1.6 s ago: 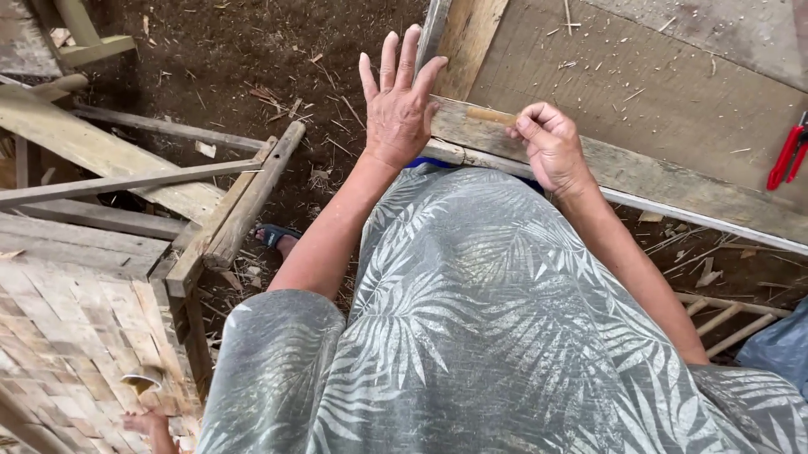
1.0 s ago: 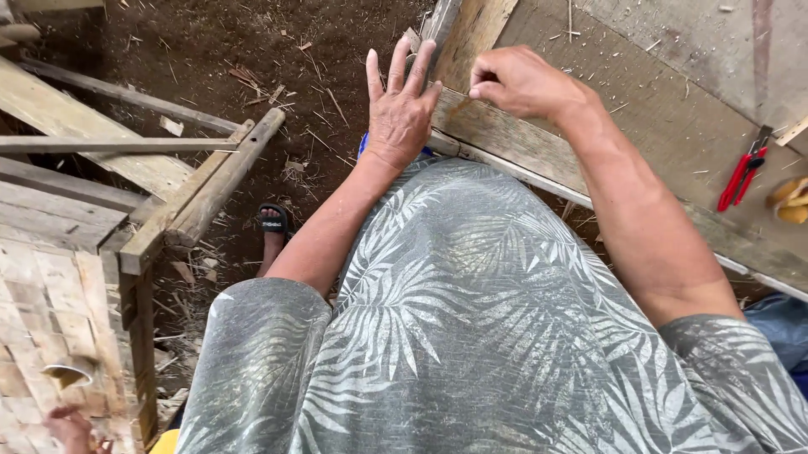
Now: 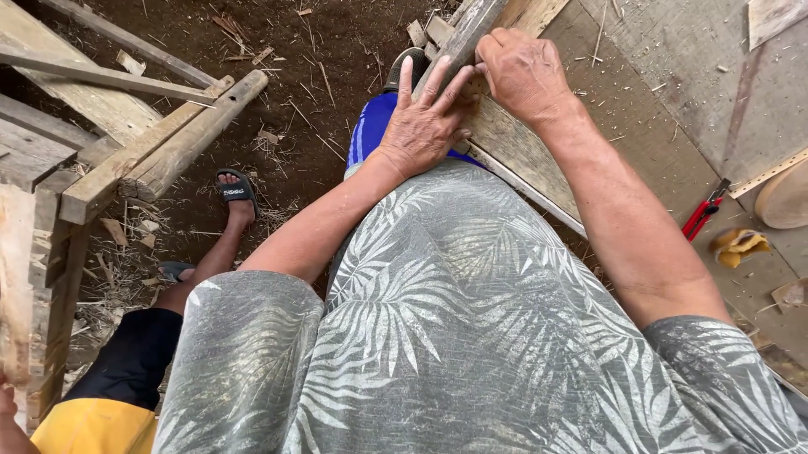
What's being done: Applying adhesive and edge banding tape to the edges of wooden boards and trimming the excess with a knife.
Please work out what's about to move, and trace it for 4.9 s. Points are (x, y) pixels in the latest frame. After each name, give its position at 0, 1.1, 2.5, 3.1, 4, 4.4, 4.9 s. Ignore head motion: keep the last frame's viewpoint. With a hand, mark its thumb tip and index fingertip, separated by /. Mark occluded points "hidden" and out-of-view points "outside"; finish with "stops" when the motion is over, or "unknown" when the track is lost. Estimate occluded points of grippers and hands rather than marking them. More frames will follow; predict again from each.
left hand: (470, 133)/(473, 99) (466, 142)/(460, 90) (465, 138)/(460, 83) (461, 140)/(461, 83) (458, 137)/(460, 84) stops
right hand: (482, 61)/(492, 63) (493, 74)/(501, 78) (497, 71)/(501, 78) (448, 130)/(470, 82) (457, 119)/(460, 89) (457, 127)/(459, 92) (490, 102)/(497, 68)

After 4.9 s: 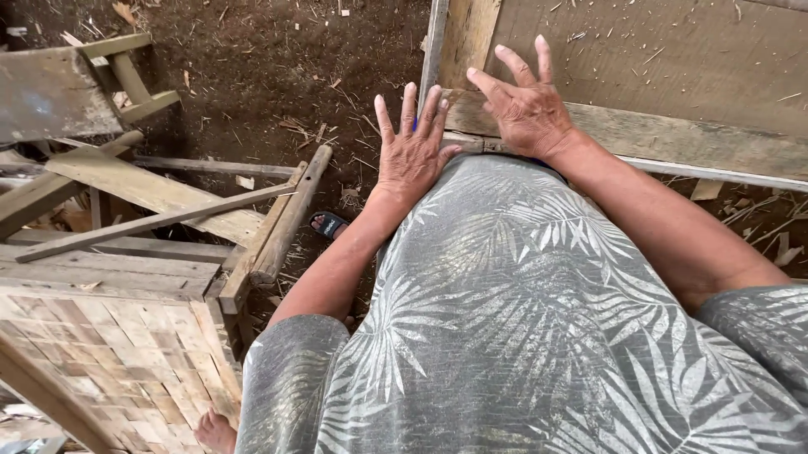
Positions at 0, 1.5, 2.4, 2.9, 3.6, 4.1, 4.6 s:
left hand: (465, 149)/(449, 99) (454, 116)/(465, 99) (465, 110)/(477, 94) (634, 158)/(658, 119) (747, 154)/(754, 98) (753, 154)/(760, 96) (762, 148)/(772, 101)
right hand: (485, 100)/(471, 72) (557, 119)/(560, 99) (560, 120)/(556, 105) (618, 190)/(622, 173) (631, 240)/(622, 242) (692, 252)/(684, 252) outside

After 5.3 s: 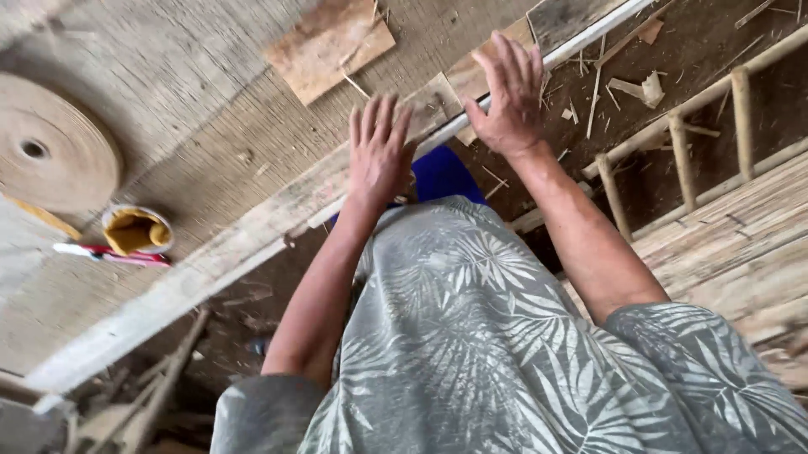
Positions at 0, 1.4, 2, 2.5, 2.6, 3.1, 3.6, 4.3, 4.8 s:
left hand: (416, 143)/(410, 105) (456, 101)/(440, 69) (427, 117)/(413, 95) (425, 127)/(411, 98) (425, 129)/(409, 98) (418, 140)/(416, 112) (389, 247)/(389, 247) (95, 261)/(82, 248) outside
right hand: (463, 94)/(477, 52) (507, 59)/(508, 17) (510, 55)/(504, 24) (497, 58)/(485, 38) (498, 67)/(481, 49) (563, 18)/outside (455, 109)/(459, 112) (313, 190)/(305, 184) (324, 156)/(314, 150)

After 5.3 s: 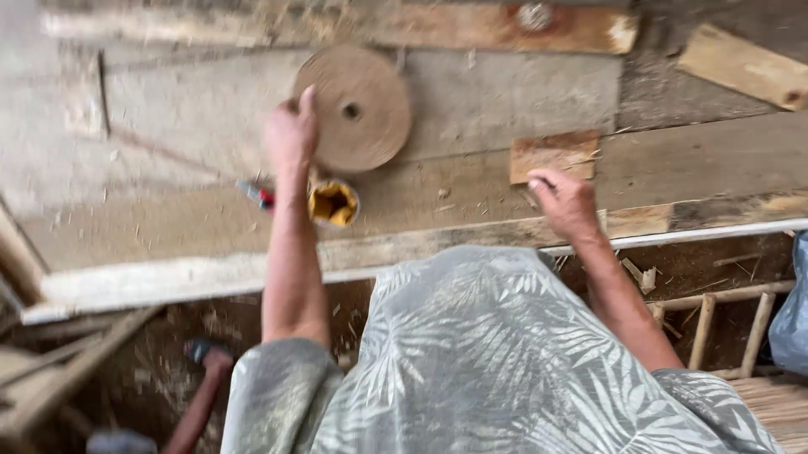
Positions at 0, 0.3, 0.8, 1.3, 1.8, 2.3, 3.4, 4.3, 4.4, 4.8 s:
red utility knife: (260, 195) (260, 195) (277, 208) (290, 201) (374, 161) (431, 172) (570, 203) (676, 215) (668, 218) (640, 214)
roll of edge banding tape: (351, 111) (446, 107) (450, 109) (450, 109) (449, 107) (472, 109) stops
left hand: (315, 91)/(307, 111) (375, 117)/(373, 111) (276, 197)/(261, 217) (286, 190)/(276, 188) (377, 153)/(367, 148) (434, 168)/(425, 160) (443, 172)/(438, 171) (488, 194)/(489, 188) (537, 216)/(538, 197) (578, 232)/(586, 209)
right hand: (534, 180)/(527, 177) (534, 173)/(529, 167) (503, 183)/(498, 180) (463, 186)/(456, 179) (416, 169)/(410, 130) (458, 166)/(465, 132) (556, 212)/(553, 213) (650, 223)/(660, 223) (648, 226)/(659, 227) (625, 225)/(649, 225)

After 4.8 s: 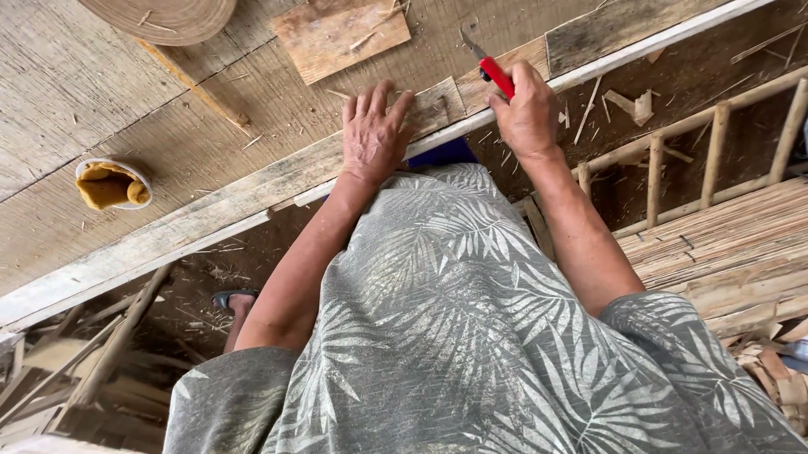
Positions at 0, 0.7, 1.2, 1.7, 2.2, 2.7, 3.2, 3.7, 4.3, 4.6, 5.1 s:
red utility knife: (494, 72) (478, 66) (475, 61) (477, 56) (494, 53) (479, 80) (475, 81) (485, 76) (496, 69) (528, 4) outside
left hand: (416, 124)/(410, 92) (413, 122)/(411, 94) (403, 118)/(413, 95) (366, 129)/(362, 110) (449, 126)/(453, 100) (469, 100)/(454, 86) (467, 99)/(453, 88) (469, 101)/(450, 88) (470, 98)/(447, 86) stops
right hand: (484, 91)/(506, 84) (472, 82)/(484, 70) (463, 83)/(483, 68) (473, 75)/(479, 67) (500, 65)/(496, 59) (499, 80)/(479, 69) (495, 79)/(476, 71) (503, 79)/(486, 62) (517, 71)/(501, 50) (526, 26)/(525, 18) outside

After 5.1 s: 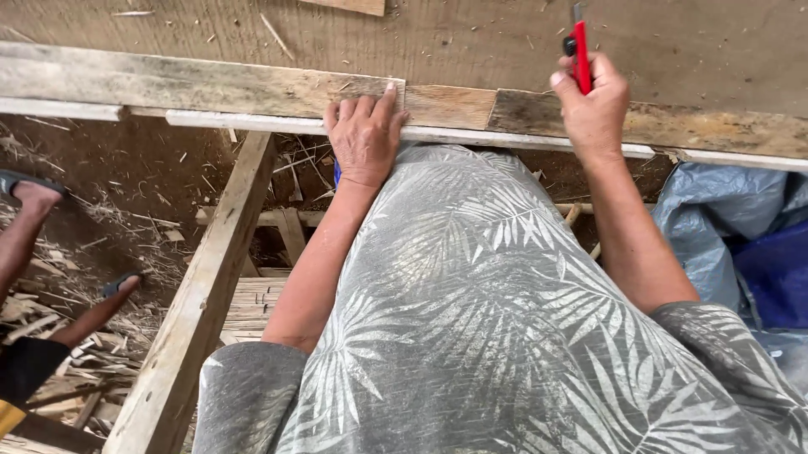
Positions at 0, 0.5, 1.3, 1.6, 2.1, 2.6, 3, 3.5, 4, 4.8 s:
red utility knife: (581, 54) (546, 66) (405, 55) (288, 60) outside outside outside outside outside outside
left hand: (407, 110)/(390, 88) (395, 109)/(386, 87) (69, 4)/outside outside outside outside outside outside outside outside
right hand: (556, 74)/(562, 65) (533, 85)/(539, 80) (396, 79)/(399, 60) (285, 84)/(287, 64) (150, 5)/outside outside outside outside outside outside

